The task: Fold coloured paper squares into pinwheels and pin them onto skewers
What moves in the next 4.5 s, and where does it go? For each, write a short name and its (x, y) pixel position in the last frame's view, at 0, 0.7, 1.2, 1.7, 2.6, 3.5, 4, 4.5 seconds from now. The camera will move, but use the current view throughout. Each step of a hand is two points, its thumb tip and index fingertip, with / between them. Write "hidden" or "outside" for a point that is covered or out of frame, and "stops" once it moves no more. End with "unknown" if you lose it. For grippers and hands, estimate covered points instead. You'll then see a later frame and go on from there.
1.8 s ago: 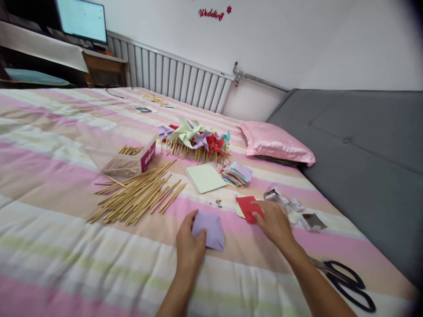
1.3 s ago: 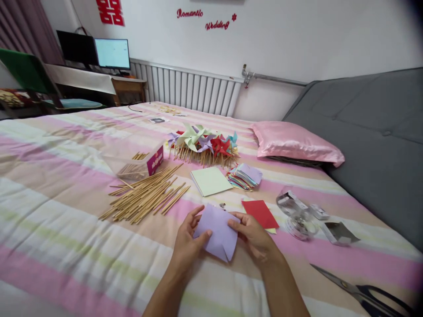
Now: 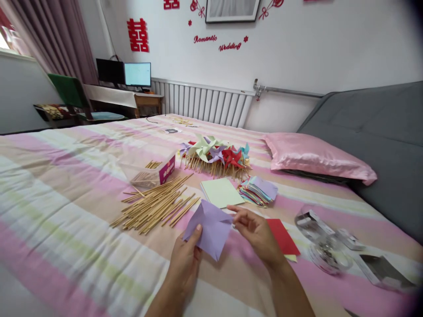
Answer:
purple paper square (pinwheel): (210, 228) (216, 240) (213, 243) (216, 246) (211, 242) (214, 249) stops
left hand: (204, 221)/(206, 220) (211, 229)/(216, 228) (214, 234)/(216, 229) (220, 244)/(219, 235) (215, 238)/(212, 230) (212, 233)/(217, 243) (216, 237)/(221, 246) (221, 247)/(220, 241)
right hand: (233, 220)/(233, 221) (228, 227)/(225, 212) (222, 226)/(221, 218) (225, 219)/(220, 223) (236, 235)/(231, 230) (222, 249)/(224, 252) (221, 250)/(225, 256) (220, 251)/(223, 252)

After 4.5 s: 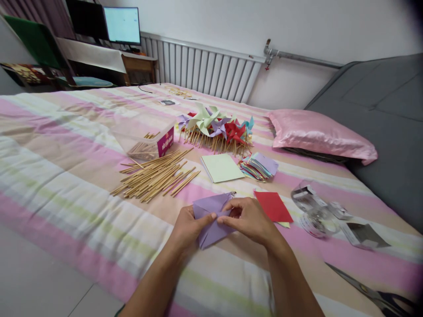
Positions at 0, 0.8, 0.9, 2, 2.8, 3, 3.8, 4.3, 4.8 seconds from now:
purple paper square (pinwheel): (213, 218) (213, 216) (212, 214) (213, 213) (200, 205) (199, 203) (198, 202) (200, 203) (201, 203)
left hand: (221, 215)/(220, 210) (219, 212)/(217, 205) (217, 209)/(215, 204) (215, 206)/(213, 202) (199, 199)/(196, 195) (199, 199)/(196, 195) (203, 199)/(198, 195) stops
right hand: (220, 219)/(222, 220) (222, 208)/(222, 210) (220, 210)/(220, 194) (218, 206)/(219, 184) (220, 228)/(203, 217) (217, 221)/(201, 217) (209, 200)/(208, 208) (209, 200)/(211, 209) (209, 202)/(214, 209)

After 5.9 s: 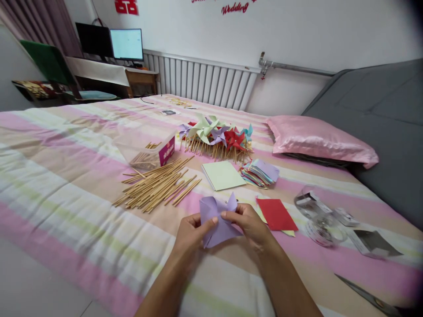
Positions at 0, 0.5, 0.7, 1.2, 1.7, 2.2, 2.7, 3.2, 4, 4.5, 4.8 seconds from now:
purple paper square (pinwheel): (218, 218) (213, 219) (202, 215) (198, 213) (201, 211) (207, 209) (201, 208) (209, 211) (216, 221) (214, 222) (214, 224)
left hand: (218, 217)/(218, 222) (215, 216)/(212, 220) (205, 210)/(203, 210) (200, 208)/(200, 207) (205, 210)/(204, 211) (208, 211)/(208, 209) (202, 207)/(200, 206) (209, 211)/(209, 209) (218, 220)/(215, 223) (215, 224)/(213, 227) (216, 223)/(214, 227)
right hand: (221, 213)/(222, 216) (215, 215)/(215, 211) (224, 212)/(227, 196) (205, 228)/(199, 223) (207, 211)/(207, 219) (210, 209)/(211, 219) (208, 212)/(224, 200) (210, 209)/(212, 216) (215, 219)/(217, 222) (214, 223)/(212, 223) (214, 222)/(213, 223)

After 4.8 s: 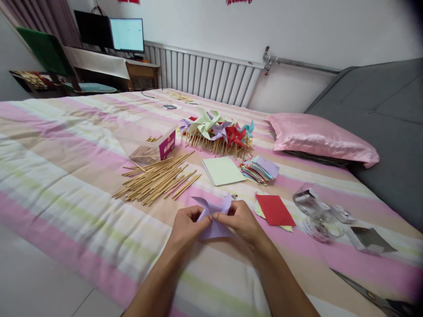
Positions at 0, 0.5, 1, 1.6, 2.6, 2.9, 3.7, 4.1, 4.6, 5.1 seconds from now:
purple paper square (pinwheel): (213, 217) (205, 211) (195, 208) (194, 204) (203, 202) (205, 202) (197, 201) (207, 210) stops
left hand: (215, 216)/(213, 220) (206, 208)/(203, 214) (197, 203)/(193, 207) (199, 204)/(195, 210) (205, 205)/(201, 215) (208, 205)/(207, 213) (199, 203)/(198, 213) (205, 212)/(202, 221) (206, 213)/(203, 222) (206, 211)/(200, 221)
right hand: (214, 215)/(213, 216) (215, 207)/(219, 194) (209, 230)/(190, 216) (199, 217)/(196, 219) (208, 205)/(209, 213) (209, 205)/(209, 212) (204, 209)/(207, 211) (214, 202)/(225, 186) (209, 206)/(217, 192) (211, 206)/(223, 187)

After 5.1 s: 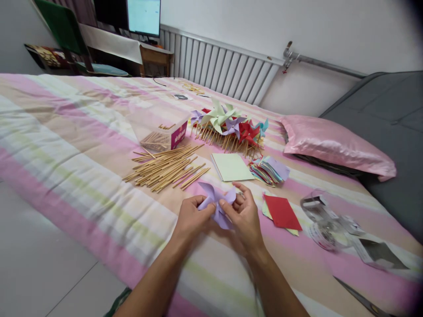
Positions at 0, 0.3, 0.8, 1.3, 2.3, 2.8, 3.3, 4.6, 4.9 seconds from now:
purple paper square (pinwheel): (217, 203) (217, 202) (217, 203) (219, 203) (218, 201) (213, 200) (214, 199) (216, 195) (217, 195)
small metal pin: hidden hidden hidden hidden hidden (244, 197) (242, 199) (218, 201) (219, 198)
right hand: (222, 199)/(235, 181) (226, 201)/(223, 198) (221, 203)/(219, 201) (221, 206)/(222, 207) (220, 205)/(221, 206) (251, 197)/(247, 193) (247, 200)/(243, 201) (224, 202)/(219, 202) (226, 200)/(220, 200)

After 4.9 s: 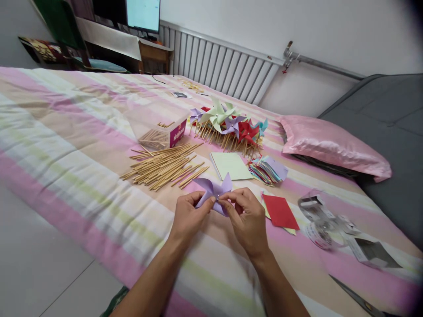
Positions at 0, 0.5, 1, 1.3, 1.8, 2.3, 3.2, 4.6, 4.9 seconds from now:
purple paper square (pinwheel): (215, 194) (216, 192) (215, 193) (216, 192) (219, 194) (220, 198) (222, 200) (253, 187) (257, 185)
wooden skewer: hidden hidden hidden hidden hidden hidden hidden (202, 183) (185, 180)
left hand: (217, 198)/(215, 208) (216, 198)/(213, 208) (217, 198)/(214, 208) (216, 199)/(214, 208) (218, 200)/(219, 203) (218, 200)/(222, 198) (219, 204)/(221, 209) (184, 190)/(185, 191) (174, 191)/(175, 194)
right hand: (224, 199)/(219, 199) (223, 200)/(219, 202) (221, 199)/(219, 203) (221, 200)/(224, 198) (218, 200)/(218, 190) (218, 199)/(215, 196) (219, 202)/(217, 201) (253, 186)/(250, 184) (260, 184)/(254, 180)

